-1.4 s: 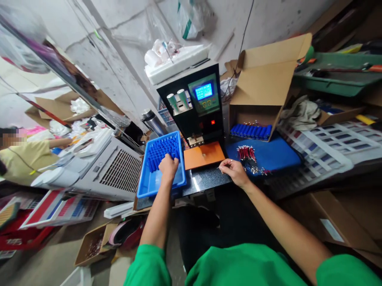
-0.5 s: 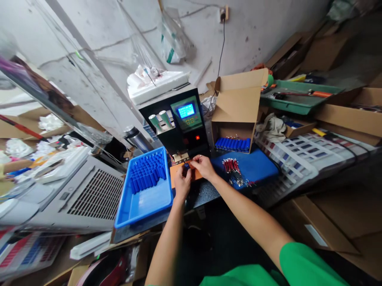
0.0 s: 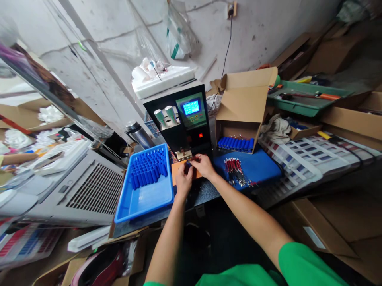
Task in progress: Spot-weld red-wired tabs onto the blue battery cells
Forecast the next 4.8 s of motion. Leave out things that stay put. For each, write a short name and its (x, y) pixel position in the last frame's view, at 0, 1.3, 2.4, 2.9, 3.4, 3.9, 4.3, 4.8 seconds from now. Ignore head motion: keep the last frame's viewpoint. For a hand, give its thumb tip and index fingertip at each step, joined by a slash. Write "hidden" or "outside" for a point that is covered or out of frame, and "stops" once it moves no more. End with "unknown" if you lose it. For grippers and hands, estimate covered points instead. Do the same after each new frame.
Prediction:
red and black wire lead with tabs: (190, 161) (190, 161) (197, 169) (196, 169) (194, 172) (198, 167) (195, 166) (196, 162)
left hand: (192, 167)/(190, 162) (192, 166)/(191, 163) (190, 170)/(189, 166) (194, 178)/(195, 178) (194, 173)/(193, 172) (196, 173)/(195, 163) (194, 163)/(191, 168) (193, 163)/(192, 162)
right hand: (190, 160)/(190, 161) (189, 160)/(190, 161) (196, 161)/(198, 163) (195, 162)/(198, 164) (192, 171)/(196, 172) (199, 162)/(202, 165) (198, 158)/(202, 162) (198, 156)/(202, 160)

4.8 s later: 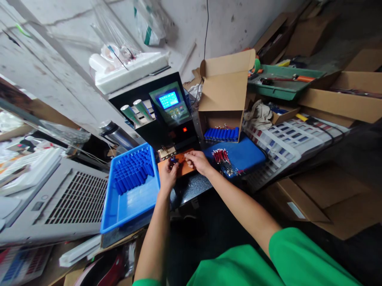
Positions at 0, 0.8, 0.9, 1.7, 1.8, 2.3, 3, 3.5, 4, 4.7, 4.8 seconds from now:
blue battery cell: (172, 162) (175, 163) (175, 162) (176, 163) (176, 163) (175, 163) (176, 162) (182, 163) (194, 153) (232, 127) (233, 127)
right hand: (183, 154)/(187, 158) (178, 154)/(182, 156) (178, 153)/(182, 156) (174, 157)/(177, 160) (175, 157)/(178, 160) (175, 157)/(178, 161) (177, 159)/(180, 162) (177, 166)/(180, 170) (196, 153)/(195, 150) (232, 133)/(230, 131) (231, 133)/(230, 131)

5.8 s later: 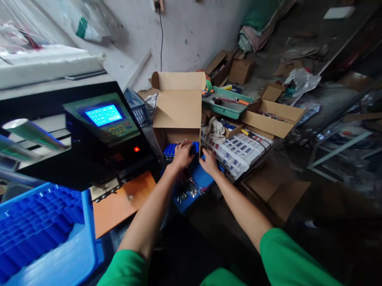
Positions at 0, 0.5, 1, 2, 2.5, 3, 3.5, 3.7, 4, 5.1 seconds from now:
red and black wire lead with tabs: hidden hidden hidden hidden hidden hidden hidden hidden (192, 174) (174, 200)
left hand: (193, 155)/(195, 144) (194, 153)/(195, 144) (194, 156)/(197, 143) (94, 243)/(96, 233) (96, 244)/(97, 234) (97, 244)/(98, 235) (96, 245)/(98, 235) (96, 245)/(98, 234) (97, 244)/(98, 234) (160, 220)/(157, 209)

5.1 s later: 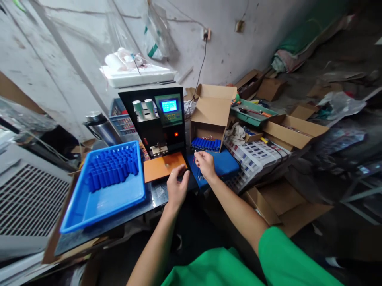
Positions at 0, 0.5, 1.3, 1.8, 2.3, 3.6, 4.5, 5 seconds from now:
blue battery cell: hidden hidden hidden (131, 168) (135, 169) (161, 165) stops
red and black wire lead with tabs: (198, 165) (187, 171) (168, 179) (170, 169) (174, 165) (165, 159) stops
left hand: (189, 171)/(186, 166) (183, 172)/(185, 173) (167, 179)/(167, 183) (134, 177)/(133, 167) (145, 167)/(141, 163) (167, 163)/(166, 160) stops
right hand: (194, 150)/(196, 157) (187, 158)/(188, 164) (169, 178)/(171, 179) (168, 167)/(171, 170) (173, 161)/(175, 165) (164, 157)/(165, 159) stops

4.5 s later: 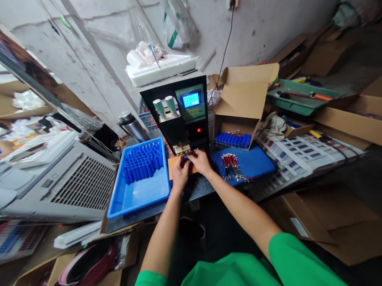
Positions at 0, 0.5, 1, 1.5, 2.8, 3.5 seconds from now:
red and black wire lead with tabs: (187, 155) (188, 155) (190, 157) (194, 161) (192, 165) (190, 168)
left hand: (189, 160)/(189, 155) (189, 160)/(188, 154) (190, 160)/(189, 156) (188, 164)/(185, 160) (191, 171)/(190, 174) (193, 170)/(189, 173)
right hand: (186, 154)/(187, 156) (187, 154)/(187, 155) (190, 156)/(195, 160) (191, 156)/(196, 160) (192, 164)/(192, 163) (191, 169)/(192, 169)

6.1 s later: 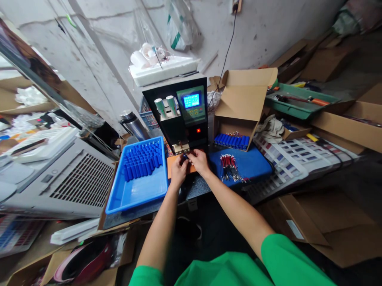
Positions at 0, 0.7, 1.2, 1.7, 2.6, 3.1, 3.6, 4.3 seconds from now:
blue battery cell: (183, 159) (184, 159) (183, 159) (183, 159) (234, 136) (243, 134) (244, 135) (237, 136)
red and black wire lead with tabs: (187, 154) (187, 155) (186, 155) (186, 155) (235, 130) (238, 130) (238, 130) (235, 130)
left hand: (188, 159)/(188, 153) (187, 160)/(187, 154) (187, 160)/(188, 154) (188, 159)/(188, 155) (191, 160)/(188, 160) (190, 161)/(189, 161) stops

